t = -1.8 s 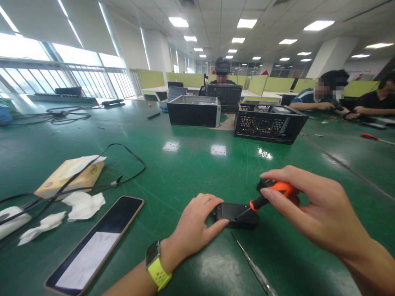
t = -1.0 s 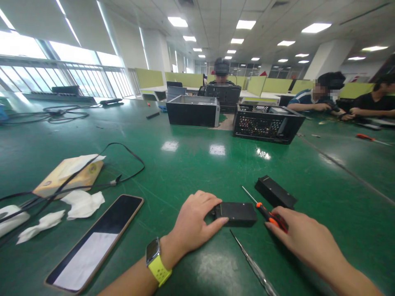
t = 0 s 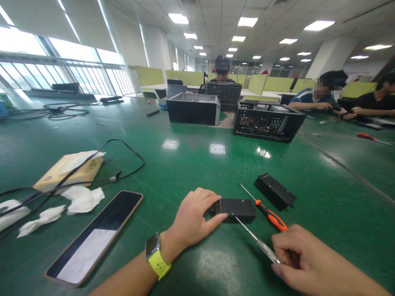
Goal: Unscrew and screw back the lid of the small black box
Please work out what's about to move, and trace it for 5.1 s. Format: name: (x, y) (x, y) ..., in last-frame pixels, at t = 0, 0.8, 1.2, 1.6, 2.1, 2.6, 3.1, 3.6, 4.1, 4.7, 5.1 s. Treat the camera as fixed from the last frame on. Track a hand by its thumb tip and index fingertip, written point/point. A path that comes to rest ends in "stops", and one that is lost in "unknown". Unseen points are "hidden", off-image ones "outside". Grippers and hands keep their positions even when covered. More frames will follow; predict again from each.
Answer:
slim silver tester screwdriver: (262, 245) (255, 247) (249, 242) (245, 247) (246, 259) (241, 269) (241, 269) (241, 269) (241, 269) (233, 253) (279, 211)
small black box with lid: (235, 210) (236, 210) (231, 212) (233, 211) (230, 212) (237, 224) (301, 187) (295, 189) (319, 181) stops
small black box with lid: (275, 192) (275, 192) (275, 192) (275, 192) (275, 192) (275, 192) (275, 192) (275, 192) (261, 193) (233, 210) (232, 211)
left hand: (226, 215)/(223, 201) (227, 216)/(223, 202) (227, 216)/(223, 202) (227, 215)/(223, 202) (225, 216)/(222, 201) (227, 226)/(231, 202) (223, 214)/(224, 192) (221, 213)/(224, 195) (223, 212)/(224, 189) (225, 215)/(225, 200) (225, 215)/(224, 203)
right hand: (279, 263)/(296, 274) (257, 265)/(273, 281) (249, 257)/(263, 271) (242, 253)/(253, 262) (254, 278)/(267, 283) (249, 227)/(246, 208) (304, 189)/(316, 188) (302, 189)/(307, 185) (267, 205)/(267, 188) (245, 263)/(244, 270) (279, 214)/(266, 218)

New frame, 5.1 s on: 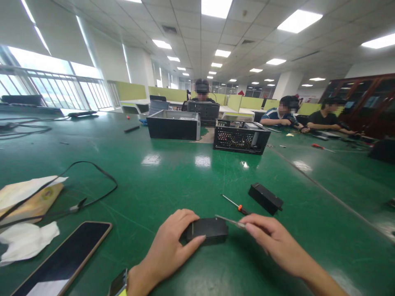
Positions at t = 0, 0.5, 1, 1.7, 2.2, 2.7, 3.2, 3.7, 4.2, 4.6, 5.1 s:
orange and black screwdriver: (242, 210) (242, 210) (242, 210) (251, 199) (253, 216) (251, 214) (227, 201) (227, 209) (221, 212) (221, 212) (222, 218)
slim silver tester screwdriver: (241, 224) (249, 224) (247, 222) (244, 234) stops
left hand: (202, 235)/(201, 222) (204, 242)/(203, 228) stops
right hand: (247, 227)/(239, 232) (252, 222)/(250, 226) (249, 224)/(247, 224) (260, 203)/(255, 198) (270, 203)/(264, 207) (266, 203)/(260, 206) (233, 191)/(241, 197) (237, 188)/(244, 200) (231, 193)/(236, 204) (231, 194)/(236, 204) (227, 210)/(225, 201)

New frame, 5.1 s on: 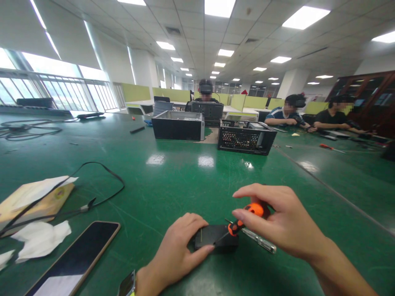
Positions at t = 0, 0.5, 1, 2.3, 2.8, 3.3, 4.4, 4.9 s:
orange and black screwdriver: (238, 224) (251, 201) (247, 204) (252, 219) (249, 229) stops
slim silver tester screwdriver: (254, 238) (254, 238) (254, 238) (254, 238) (251, 236) (261, 252) (229, 265) (227, 273)
left hand: (212, 247)/(211, 232) (212, 247)/(210, 233) (212, 245)/(210, 232) (212, 245)/(211, 231) (211, 240)/(210, 230) (211, 238)/(210, 228) (214, 245)/(210, 231) (213, 246)/(210, 229)
right hand: (236, 213)/(234, 204) (252, 185)/(256, 195) (249, 186)/(253, 197) (260, 223)/(263, 223) (258, 241)/(255, 244) (272, 261)/(274, 268) (229, 277)/(242, 286) outside

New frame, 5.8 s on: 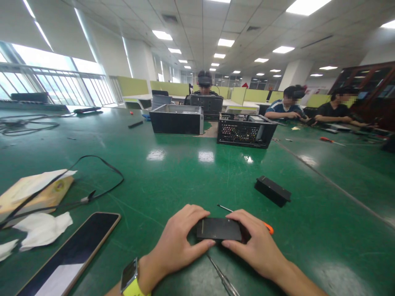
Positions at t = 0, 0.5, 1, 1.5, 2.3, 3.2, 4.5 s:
orange and black screwdriver: (230, 210) (230, 210) (230, 210) (230, 210) (265, 211) (256, 202) (247, 204)
small black box with lid: (273, 191) (273, 191) (273, 190) (217, 227) stops
small black box with lid: (219, 229) (261, 197) (242, 181) stops
left hand: (212, 241)/(211, 217) (207, 230)/(208, 206) (207, 229)/(209, 209) (212, 239)/(208, 203) (211, 235)/(211, 219) (212, 236)/(211, 219) (213, 238)/(211, 219)
right hand: (224, 241)/(225, 222) (264, 200)/(272, 193) (276, 193)/(286, 187) (231, 236)/(227, 214) (281, 203)/(275, 204) (267, 200)/(262, 195) (247, 186)/(252, 198)

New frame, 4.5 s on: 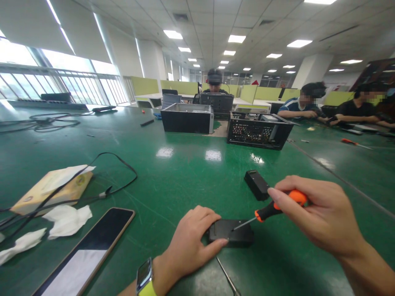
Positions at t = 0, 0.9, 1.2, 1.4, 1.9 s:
orange and black screwdriver: (268, 212) (259, 217) stops
right hand: (268, 192)/(272, 205) (259, 199)/(264, 211) stops

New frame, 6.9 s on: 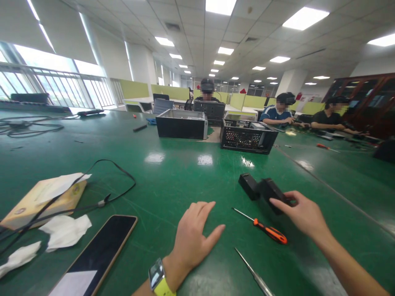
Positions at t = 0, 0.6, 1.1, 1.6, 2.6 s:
orange and black screwdriver: (262, 226) (262, 226) (263, 226) (275, 205) (265, 208)
small black box with lid: (274, 195) (286, 195) stops
small black box with lid: (249, 186) (248, 185) (225, 227) (227, 228) (226, 230)
left hand: (221, 227)/(217, 205) (217, 225)/(215, 205) (225, 237)/(220, 220) (226, 236)/(221, 223) (228, 239)/(221, 223)
right hand: (273, 201)/(280, 201) (248, 190)/(251, 186) (272, 233)/(270, 228) (283, 199)/(278, 200) (263, 189)/(270, 204)

